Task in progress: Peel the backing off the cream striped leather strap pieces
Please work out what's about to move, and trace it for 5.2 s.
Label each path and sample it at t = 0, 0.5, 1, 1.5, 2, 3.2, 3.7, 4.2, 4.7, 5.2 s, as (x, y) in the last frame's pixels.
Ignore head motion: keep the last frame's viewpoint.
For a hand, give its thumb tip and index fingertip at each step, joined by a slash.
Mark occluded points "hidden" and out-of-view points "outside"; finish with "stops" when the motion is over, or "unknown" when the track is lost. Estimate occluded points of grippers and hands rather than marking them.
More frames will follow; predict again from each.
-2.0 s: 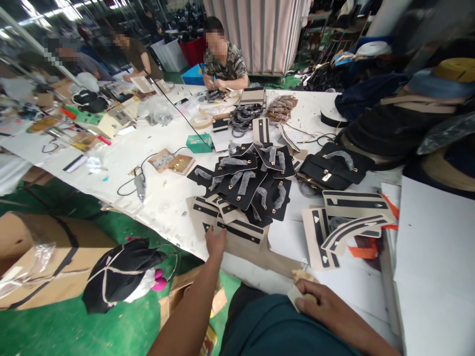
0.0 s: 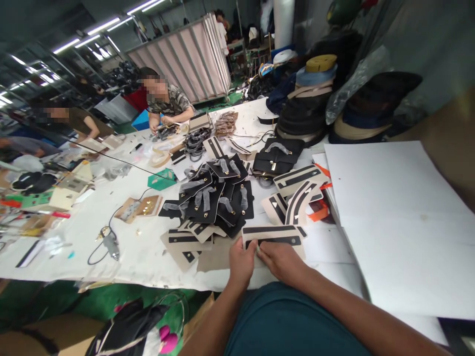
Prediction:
cream panel with black stripes: (273, 241) (255, 245) (265, 243) (257, 255) (268, 258) (322, 223) stops
cream panel with black stripes: hidden hidden hidden hidden hidden (220, 223) (204, 200) (237, 220) (237, 221) (242, 220)
adhesive tape strip with tan backing: (260, 249) (279, 256) (279, 257) (282, 263) (288, 267) (271, 264) (225, 272) (239, 252) stops
left hand: (255, 237)/(254, 236) (239, 247)/(233, 236) (269, 245)/(273, 233) (267, 237)/(270, 234) (283, 237)/(281, 241) (220, 218)/(216, 205) (195, 215)/(201, 210) (222, 233)/(235, 228) (225, 234)/(237, 228) (225, 240)/(237, 232)
right hand: (259, 254)/(262, 263) (279, 243)/(285, 255) (283, 248)/(289, 259) (279, 244)/(286, 254) (285, 242)/(289, 251) (270, 263)/(277, 268) (222, 262)/(230, 277) (235, 242)/(242, 255) (237, 251)/(240, 259) (238, 247)/(247, 265)

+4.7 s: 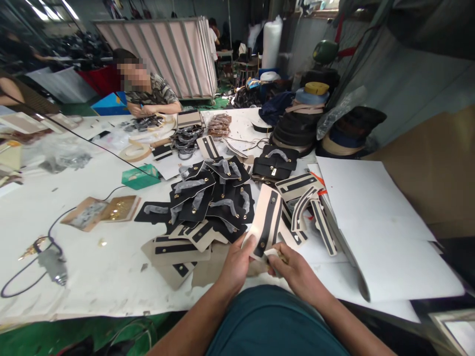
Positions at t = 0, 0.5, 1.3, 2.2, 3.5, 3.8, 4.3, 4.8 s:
cream panel with black stripes: (264, 222) (271, 219) (266, 222) (252, 232) (250, 234) (250, 236) (254, 249) (258, 249)
adhesive tape strip with tan backing: (272, 256) (269, 254) (268, 256) (291, 255) (365, 251) (340, 243) (291, 239) (292, 253)
left hand: (256, 236)/(261, 230) (259, 242)/(263, 234) (266, 249)/(262, 237) (271, 253)/(264, 230) (276, 254)/(275, 239) (254, 224)/(247, 211) (258, 234)/(260, 231) (260, 235)/(266, 229)
right hand: (272, 254)/(272, 263) (271, 250)/(280, 269) (270, 257)/(271, 265) (294, 236)/(293, 243) unknown

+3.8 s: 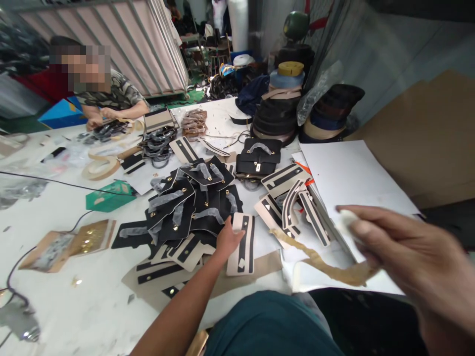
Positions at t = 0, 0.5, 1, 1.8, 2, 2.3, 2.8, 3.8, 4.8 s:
cream panel with black stripes: (241, 244) (247, 260) (249, 263) (256, 265) (259, 245) (301, 219) (307, 240) stops
cream panel with black stripes: (192, 252) (192, 252) (192, 252) (192, 252) (192, 252) (192, 252) (182, 257) (243, 282) (256, 266)
adhesive tape strip with tan backing: (334, 265) (281, 253) (284, 269) (303, 255) (297, 263) (290, 265) (271, 260) (268, 247) (270, 246)
left hand: (243, 232)/(234, 218) (248, 246)/(250, 241) (248, 252)/(254, 242) (261, 241)/(262, 243) (262, 224)/(261, 224) (282, 207)/(274, 195) (193, 256)/(195, 260) (232, 259)/(233, 249) (249, 231)/(247, 229)
right hand: (331, 232)/(325, 219) (275, 243)/(278, 251) (262, 251)/(273, 265) (265, 253)/(268, 263) (259, 292)/(260, 304) (271, 286)/(270, 294) (256, 282)/(256, 282) (248, 261)/(252, 270) (258, 261)/(257, 269)

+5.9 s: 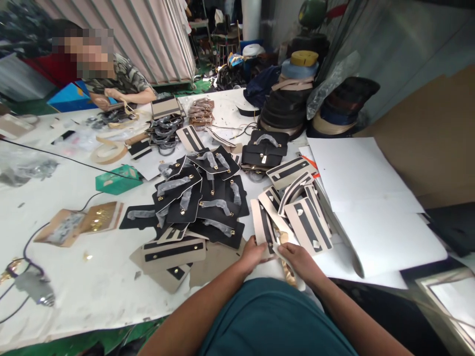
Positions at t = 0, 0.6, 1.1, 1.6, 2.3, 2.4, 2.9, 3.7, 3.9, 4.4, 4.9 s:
cream panel with black stripes: (265, 227) (262, 226) (263, 222) (290, 193) (266, 184) stops
cream panel with black stripes: (218, 229) (218, 229) (218, 229) (218, 229) (218, 235) (217, 235) (230, 224) (255, 247) (256, 250) (245, 236) (251, 232)
adhesive tape strip with tan backing: (286, 255) (286, 256) (284, 238) (275, 249) (259, 247) (259, 247) (262, 246) (277, 229) (263, 239) (269, 249) (270, 259)
left hand: (271, 242)/(265, 237) (269, 241)/(269, 238) (272, 242)/(271, 237) (300, 216)/(295, 209) (221, 253)/(231, 243) (226, 246)/(235, 239) (230, 228)/(236, 224) (261, 230)/(260, 230) (252, 223)/(251, 228) (246, 250)/(239, 247) (254, 247)/(253, 245)
right hand: (279, 247)/(281, 259) (273, 245)/(281, 256) (273, 249)/(275, 255) (275, 260)/(271, 254) (260, 267)/(265, 276) (260, 265)/(267, 274) (269, 241)/(269, 247) (262, 231)/(270, 244) (254, 251)/(257, 261) (268, 253)/(268, 257) (263, 254)/(263, 259)

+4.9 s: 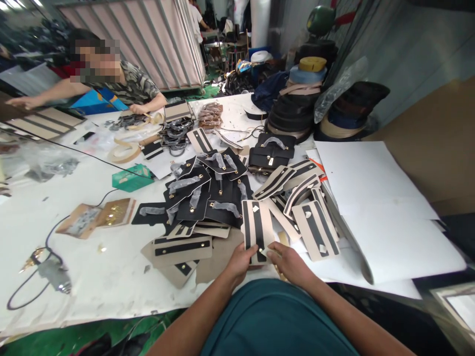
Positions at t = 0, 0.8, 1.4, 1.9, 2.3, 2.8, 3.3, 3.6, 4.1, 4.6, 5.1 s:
cream panel with black stripes: (258, 230) (271, 215) (270, 215) (310, 180) (315, 188) stops
cream panel with black stripes: hidden hidden hidden hidden (182, 233) (182, 233) (182, 239) (194, 234) (255, 241) (263, 235) (243, 226)
adhesive tape strip with tan backing: (276, 257) (278, 243) (289, 237) (287, 245) (274, 250) (268, 251) (267, 256) (263, 250) (262, 237) (297, 239) (277, 258)
left hand: (260, 245)/(260, 244) (272, 241)/(272, 235) (274, 234)/(271, 230) (313, 194)/(306, 189) (230, 243)/(229, 245) (182, 230)/(188, 234) (182, 239)/(180, 240) (182, 246)/(178, 243) (251, 240)/(249, 235) (253, 227)/(252, 223) (224, 221)/(215, 221)
right hand: (269, 251)/(269, 257) (275, 242)/(279, 245) (278, 254)/(277, 260) (290, 258)/(291, 267) (283, 259)/(282, 267) (268, 255)/(268, 251) (267, 256)/(272, 262) (258, 247)/(260, 254) (259, 237)/(261, 239) (255, 243)/(258, 248) (275, 241)/(279, 252)

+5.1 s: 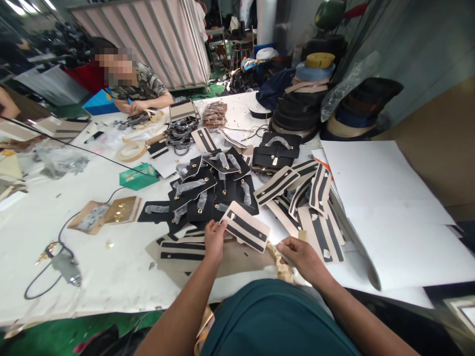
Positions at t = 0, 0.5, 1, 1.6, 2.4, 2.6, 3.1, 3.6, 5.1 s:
cream panel with black stripes: (246, 226) (244, 226) (244, 222) (259, 215) (308, 185) (305, 182) (261, 181) stops
cream panel with black stripes: (183, 254) (183, 254) (183, 254) (183, 254) (183, 254) (183, 254) (184, 264) (186, 254) (256, 256)
adhesive tape strip with tan backing: (280, 260) (277, 256) (277, 259) (284, 266) (284, 255) (289, 271) (264, 255) (260, 255) (304, 251)
left hand: (227, 221)/(218, 220) (260, 235)/(256, 238) (254, 241)/(256, 243) (273, 244)/(272, 237) (319, 209)/(311, 200) (327, 197)/(309, 184) (195, 270)/(191, 275) (177, 251)/(173, 260) (254, 231)/(253, 232)
right hand: (278, 243)/(282, 254) (276, 241)/(281, 254) (272, 243)/(279, 257) (274, 243)/(283, 260) (288, 265)/(283, 267) (293, 265)/(285, 262) (275, 266)/(281, 277) (266, 270)/(271, 280) (256, 237)/(260, 245)

